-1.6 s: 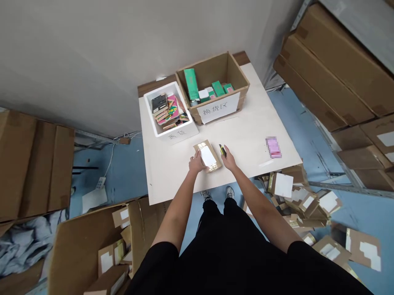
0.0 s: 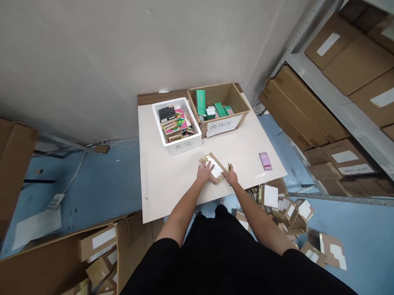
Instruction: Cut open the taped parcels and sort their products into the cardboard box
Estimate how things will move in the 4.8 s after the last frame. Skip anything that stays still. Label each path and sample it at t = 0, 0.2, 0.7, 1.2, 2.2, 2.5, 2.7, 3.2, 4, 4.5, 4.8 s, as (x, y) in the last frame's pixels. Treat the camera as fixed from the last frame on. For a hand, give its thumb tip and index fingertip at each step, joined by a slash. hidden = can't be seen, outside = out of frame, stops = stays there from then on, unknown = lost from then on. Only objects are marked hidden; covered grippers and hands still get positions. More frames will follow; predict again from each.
small taped cardboard parcel: (213, 168) (212, 167) (213, 168) (213, 168) (215, 167) (205, 169) (204, 169) (199, 170) (199, 170) (200, 170) (208, 172)
yellow and black utility knife: (230, 168) (229, 155) (232, 168) (232, 166) (229, 171) (219, 162) (213, 156) (212, 153) (218, 168) (217, 173) (220, 160)
left hand: (214, 180)/(215, 166) (218, 175)/(212, 166) (217, 176)/(214, 167) (218, 175)/(214, 167) (209, 170)/(209, 164) (204, 182)/(203, 175) (199, 179)/(203, 171) (205, 177)/(201, 169) (205, 176)/(201, 169) (200, 169)/(197, 162) (202, 180)/(200, 171)
right hand: (224, 171)/(232, 164) (222, 164)/(229, 152) (232, 170)/(229, 163) (232, 168)/(229, 162) (222, 169)/(231, 164) unknown

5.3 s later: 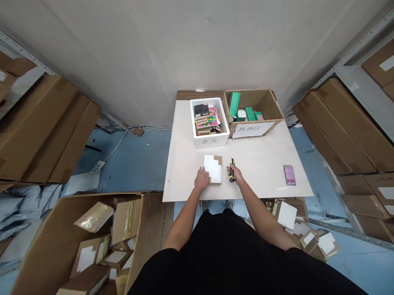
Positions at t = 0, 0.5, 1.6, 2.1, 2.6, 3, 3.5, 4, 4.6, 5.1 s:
small taped cardboard parcel: (213, 169) (217, 167) (212, 168) (213, 168) (222, 169) (225, 167) (224, 166) (224, 166) (224, 164) (228, 164)
yellow and black utility knife: (232, 170) (231, 171) hidden (223, 180) (237, 166) (241, 169) (240, 167) (243, 171) (240, 164) (241, 152)
left hand: (208, 174)/(206, 168) (216, 178)/(214, 172) (211, 179)/(208, 161) (211, 178)/(206, 160) (226, 179)/(218, 170) (227, 173)/(224, 165) (227, 173)/(224, 165) (228, 174)/(224, 166) (222, 169)/(219, 163) (225, 174)/(221, 169)

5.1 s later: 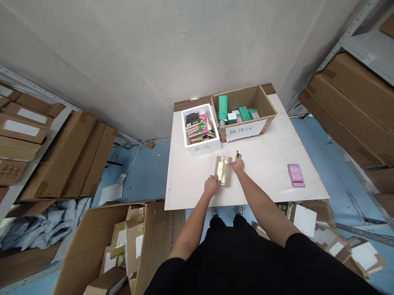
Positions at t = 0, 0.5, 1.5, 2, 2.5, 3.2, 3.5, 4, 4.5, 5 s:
small taped cardboard parcel: (223, 170) (227, 172) (227, 173) (227, 173) (227, 173) (225, 173) (216, 175) (219, 176) (219, 178) (219, 182)
yellow and black utility knife: (237, 157) (242, 180) (246, 174) (245, 174) (254, 180) stops
left hand: (219, 182)/(217, 176) (221, 182)/(231, 170) (230, 181)/(229, 173) (229, 181)/(229, 173) (230, 180)/(229, 173) (222, 175)/(216, 172) (208, 176)/(209, 182) (214, 182)/(218, 177) (211, 186)/(216, 178) (209, 191)/(213, 189)
right hand: (229, 165)/(236, 159) (235, 180)/(242, 176) (244, 174)/(243, 171) (244, 175)/(243, 172) (253, 178)/(253, 178) (231, 171)/(236, 168) (221, 166)/(225, 163) (224, 177)/(228, 163) (227, 178)/(229, 167) (217, 173)/(218, 165)

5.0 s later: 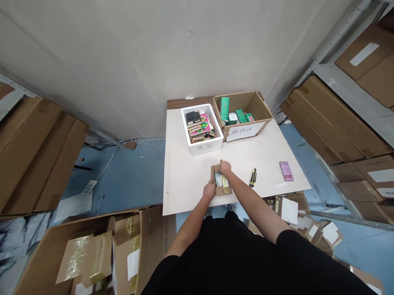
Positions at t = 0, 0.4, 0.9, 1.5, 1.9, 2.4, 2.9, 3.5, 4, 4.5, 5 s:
small taped cardboard parcel: (222, 179) (223, 179) (223, 181) (225, 180) (217, 177) (216, 172) (205, 173) (205, 173) (201, 171) stops
green and white product box: (219, 179) (219, 179) (219, 179) (219, 179) (219, 179) (219, 179) (219, 179) (192, 175) (187, 176) (185, 178) (182, 180)
left hand: (213, 189)/(216, 187) (216, 189)/(219, 185) (216, 189)/(219, 185) (225, 187)/(225, 189) (219, 191)/(219, 191) (217, 187)/(217, 187) (207, 190)/(207, 190) (204, 189)/(205, 189) (201, 187)/(202, 188) (200, 187)/(201, 187) (200, 186)/(201, 181)
right hand: (220, 171)/(220, 163) (223, 169)/(223, 166) (226, 167)/(224, 167) (235, 169)/(239, 169) (225, 164)/(225, 170) (217, 173)/(212, 170) (206, 166)/(201, 159) (207, 186)/(198, 173) (206, 174)/(204, 167) (203, 171)/(199, 164) (204, 174)/(198, 164)

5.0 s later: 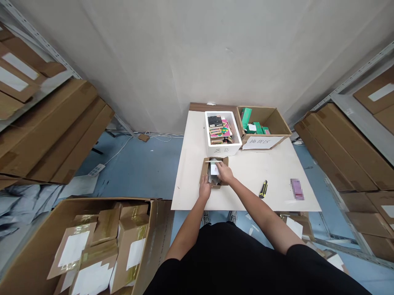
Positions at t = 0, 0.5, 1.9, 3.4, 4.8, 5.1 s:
green and white product box: (214, 171) (238, 164) (252, 169) (255, 173) (274, 177) (274, 177)
pink bottle with silver cap: hidden hidden hidden (270, 153) (276, 140) (277, 141)
right hand: (219, 175)/(215, 165) (241, 171)/(241, 158) (246, 175)/(246, 169) (273, 146)/(279, 143) (275, 155)/(285, 133) (274, 155)/(284, 135)

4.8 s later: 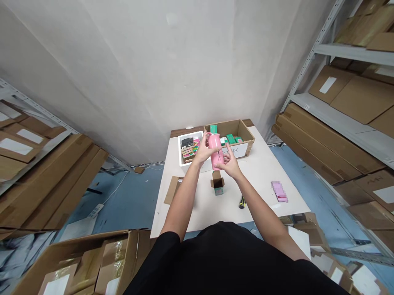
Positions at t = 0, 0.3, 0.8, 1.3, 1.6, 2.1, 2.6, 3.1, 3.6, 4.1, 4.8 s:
green and white product box: (218, 185) (218, 185) (218, 185) (218, 185) (218, 185) (216, 184) (217, 184) (216, 184) (219, 178) (226, 147) (234, 132)
pink bottle with silver cap: (215, 152) (219, 152) (218, 167) (217, 177) (218, 186) hidden hidden hidden hidden hidden hidden
left hand: (219, 146)/(206, 129) (221, 148)/(207, 131) (219, 161)/(217, 151) (218, 178)/(216, 167) (221, 189)/(219, 180) (217, 183)/(217, 179) (217, 188)/(219, 182) (218, 191)/(220, 187) (219, 180)/(215, 171) (224, 146)/(220, 139) (215, 144)/(212, 136)
right hand: (215, 165)/(226, 143) (215, 165)/(227, 144) (219, 177)/(224, 159) unknown

